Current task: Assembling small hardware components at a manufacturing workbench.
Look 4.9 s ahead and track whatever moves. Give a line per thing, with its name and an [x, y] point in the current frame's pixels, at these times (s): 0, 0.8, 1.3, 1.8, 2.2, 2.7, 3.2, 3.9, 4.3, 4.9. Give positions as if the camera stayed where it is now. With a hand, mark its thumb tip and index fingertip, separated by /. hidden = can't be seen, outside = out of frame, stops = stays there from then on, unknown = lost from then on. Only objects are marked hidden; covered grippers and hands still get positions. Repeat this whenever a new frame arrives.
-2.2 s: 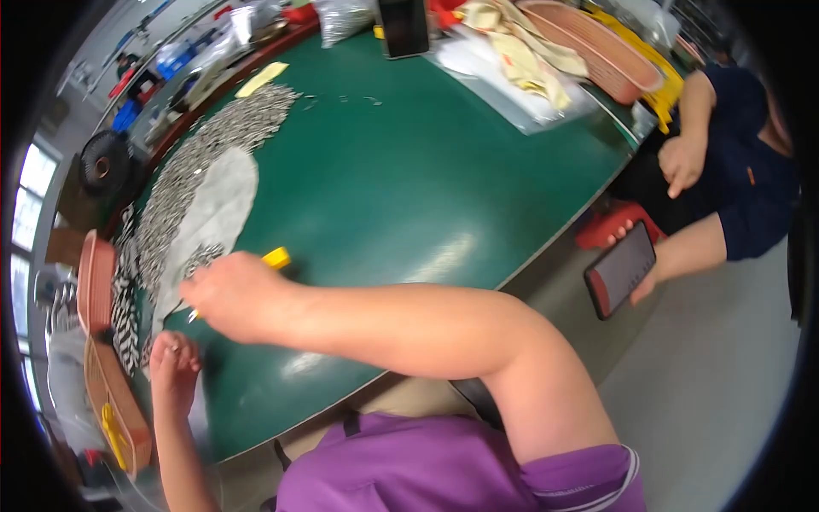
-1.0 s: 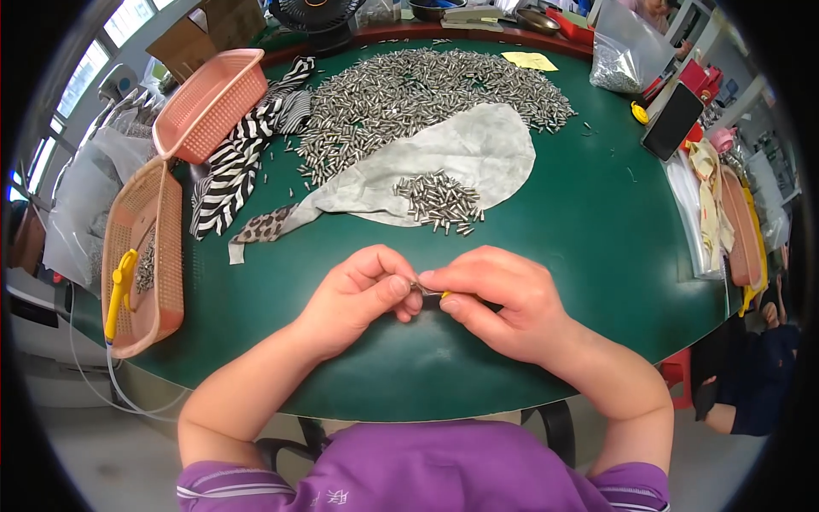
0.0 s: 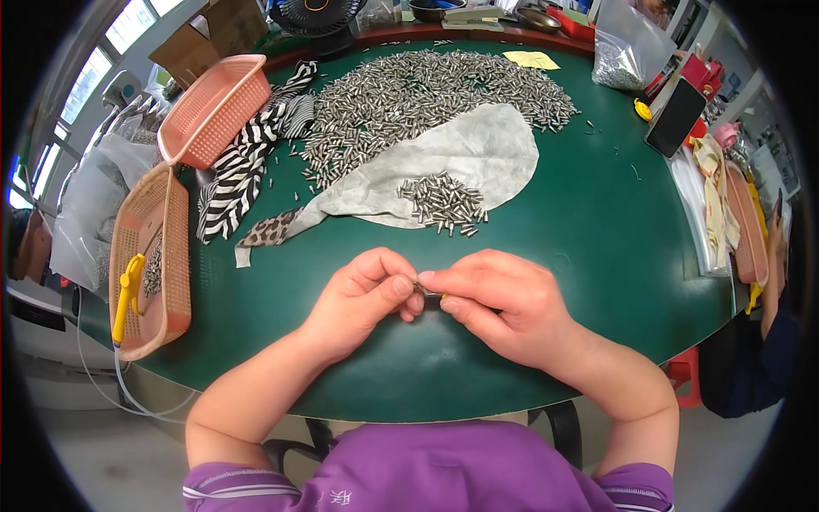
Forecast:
yellow utility knife: [439, 296] [434, 296] [471, 256] [466, 319] [450, 289] [436, 294] [436, 291] [498, 256] [490, 246] [487, 250]
left hand: [403, 276]/[410, 281] [402, 276]/[411, 278] [409, 280]/[410, 291] [403, 279]/[415, 283] [406, 282]/[415, 286] [408, 278]/[415, 283] [406, 275]/[413, 282] [281, 227]/[276, 220] [144, 272]/[134, 255] [397, 202]/[385, 187]
right hand: [450, 301]/[427, 276] [446, 303]/[426, 277] [465, 270]/[460, 241] [466, 302]/[425, 276] [450, 301]/[429, 264] [447, 304]/[430, 279] [446, 299]/[424, 272] [466, 257]/[484, 246] [475, 246]/[463, 224] [478, 254]/[472, 230]

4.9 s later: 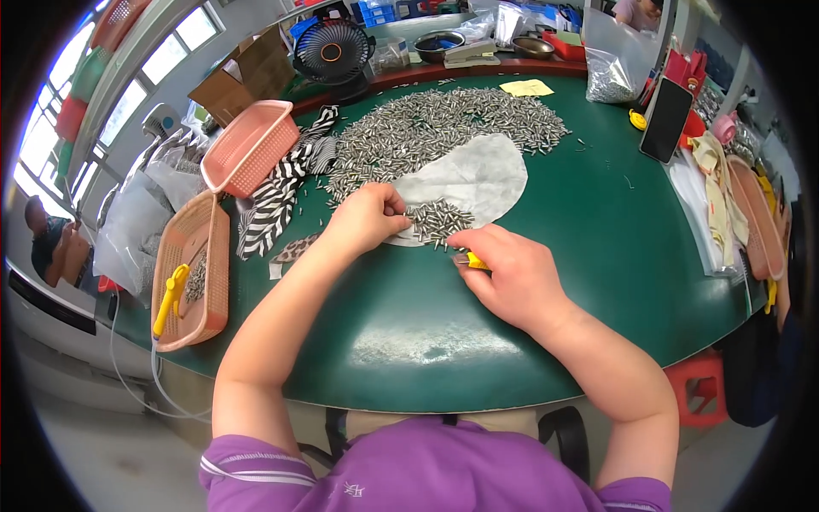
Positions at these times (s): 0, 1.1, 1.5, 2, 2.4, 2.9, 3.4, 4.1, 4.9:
yellow utility knife: [475, 261] [434, 302] [436, 303] [436, 299] [431, 302] [425, 305] [439, 296] [435, 303] [430, 304]
left hand: [406, 227]/[397, 215] [406, 303]/[408, 293] [409, 304]/[411, 296] [410, 304]/[413, 298] [409, 303]/[412, 298] [410, 302]/[413, 297] [408, 303]/[409, 288] [409, 307]/[402, 294] [411, 308]/[400, 295]
right hand: [468, 266]/[460, 244] [439, 307]/[428, 294] [440, 308]/[425, 292] [445, 304]/[426, 283] [448, 309]/[425, 289] [440, 312]/[421, 292] [445, 301]/[430, 282] [438, 309]/[425, 291] [441, 311]/[422, 290]

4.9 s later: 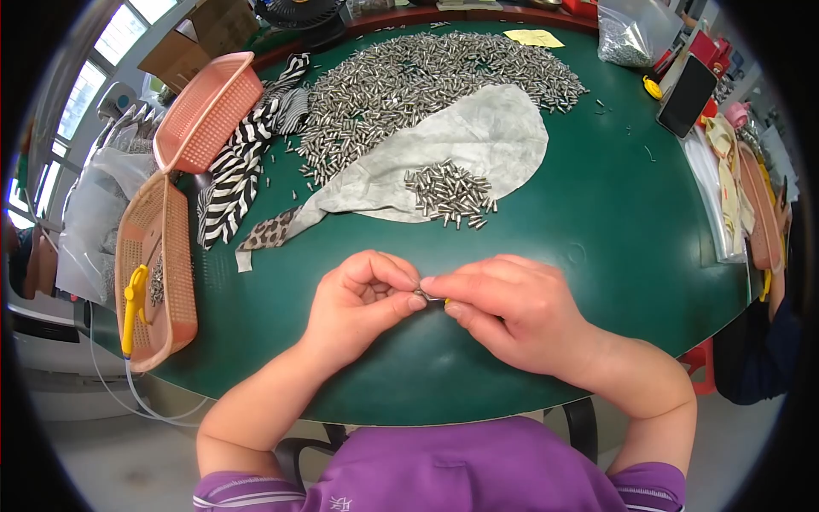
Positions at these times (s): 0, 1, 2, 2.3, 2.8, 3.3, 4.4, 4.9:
yellow utility knife: [445, 301] [448, 299] [448, 298] [447, 281] [449, 296] [452, 288] [447, 293] [468, 318]
right hand: [458, 307]/[436, 286] [454, 305]/[440, 287] [454, 305]/[436, 286] [461, 289]/[444, 268] [450, 301]/[435, 283] [465, 290]/[443, 271] [460, 298]/[436, 276] [457, 316]/[436, 280]

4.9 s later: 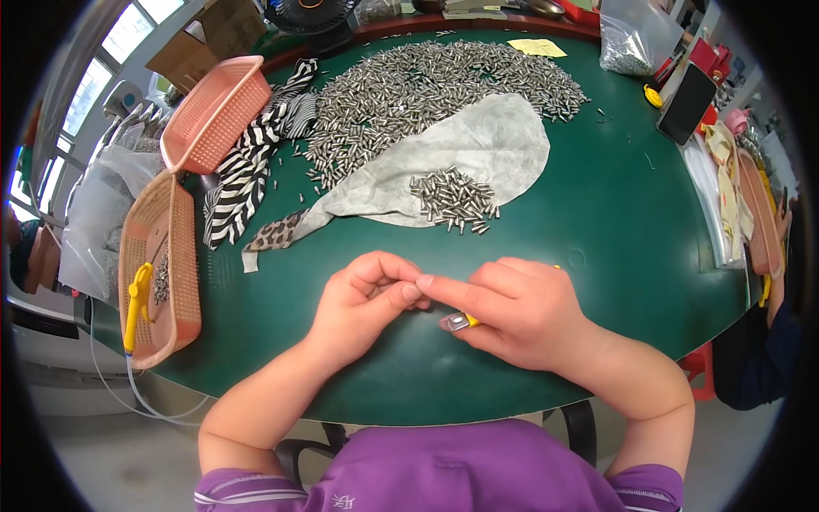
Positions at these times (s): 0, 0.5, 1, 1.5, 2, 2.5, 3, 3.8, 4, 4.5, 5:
yellow utility knife: [470, 320] [481, 309] [466, 278] [495, 278] [474, 290] [478, 283] [485, 271] [454, 305] [455, 304] [471, 280] [441, 306]
small metal pin: hidden hidden hidden hidden hidden hidden [400, 244] [427, 302] stops
left hand: [413, 287]/[415, 279] [414, 290]/[412, 278] [416, 290]/[408, 275] [286, 222]/[296, 208] [200, 236]/[194, 224] [400, 186]/[403, 174] [395, 235]/[391, 217] [416, 301]/[421, 293] stops
right hand: [459, 319]/[440, 283] [470, 305]/[471, 291] [464, 293]/[453, 268] [466, 277]/[480, 267] [461, 295]/[474, 285] [471, 283]/[477, 271] [468, 280]/[465, 255] [458, 313]/[444, 295] [458, 311]/[444, 290] [468, 297]/[444, 284] [463, 311]/[445, 294]

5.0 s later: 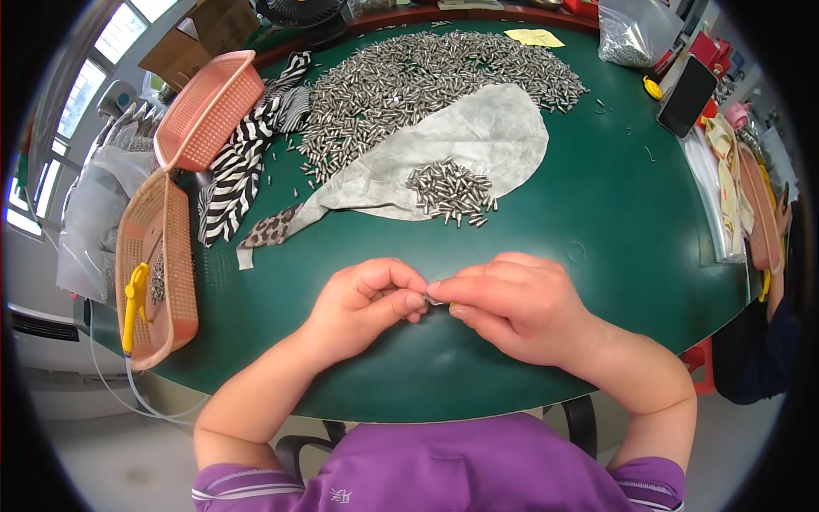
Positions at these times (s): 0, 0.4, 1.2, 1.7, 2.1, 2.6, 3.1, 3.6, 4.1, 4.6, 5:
yellow utility knife: [439, 302] [442, 303] [452, 299] [438, 302] [451, 296] [470, 277] [437, 297] [445, 301] [448, 299] [461, 246] [499, 265]
small metal pin: [426, 298] [423, 296] [417, 290] [420, 294] [422, 294] [423, 295] [423, 294] [422, 294] [423, 294] [422, 278] hidden
left hand: [418, 298]/[423, 292] [415, 295]/[422, 291] [413, 297]/[410, 282] [417, 303]/[410, 287] [418, 301]/[410, 288] [419, 300]/[410, 290] [418, 299]/[410, 286] [418, 302]/[407, 290] [418, 300]/[409, 290] [417, 283]/[411, 274] [181, 230]/[182, 220]
right hand: [461, 306]/[443, 290] [459, 310]/[442, 293] [457, 305]/[442, 284] [458, 309]/[438, 291] [458, 302]/[442, 285] [469, 298]/[444, 282] [462, 303]/[441, 286] [453, 305]/[435, 286] [453, 305]/[439, 288] [475, 261]/[455, 238] [486, 271]/[494, 262]

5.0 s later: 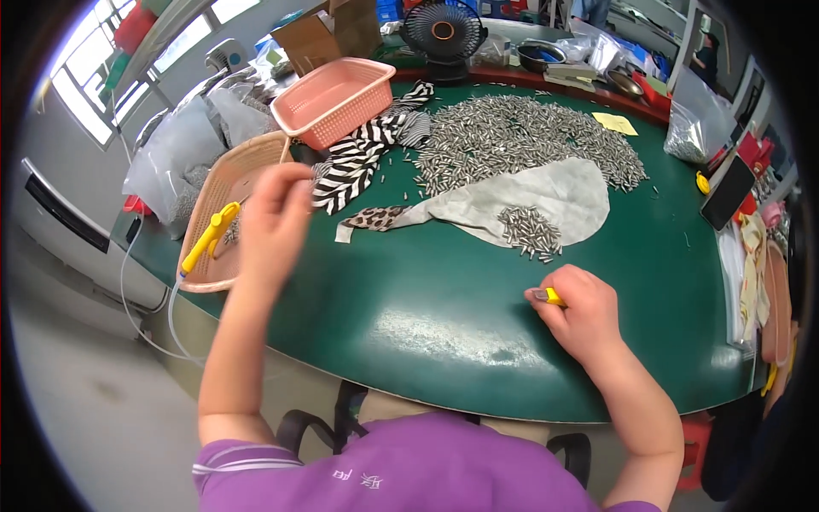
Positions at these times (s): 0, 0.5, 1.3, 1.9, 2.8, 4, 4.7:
yellow utility knife: [550, 296] [536, 299] [523, 294] [511, 308] [501, 303] [511, 307] [508, 307]
left hand: [307, 186]/[310, 179] [440, 224]/[443, 214] [482, 303]/[486, 289] [485, 307]/[487, 299] [483, 306]/[485, 300] stops
right hand: [538, 299]/[547, 291] [530, 304]/[532, 288] [521, 302]/[516, 282] [514, 314]/[508, 297] stops

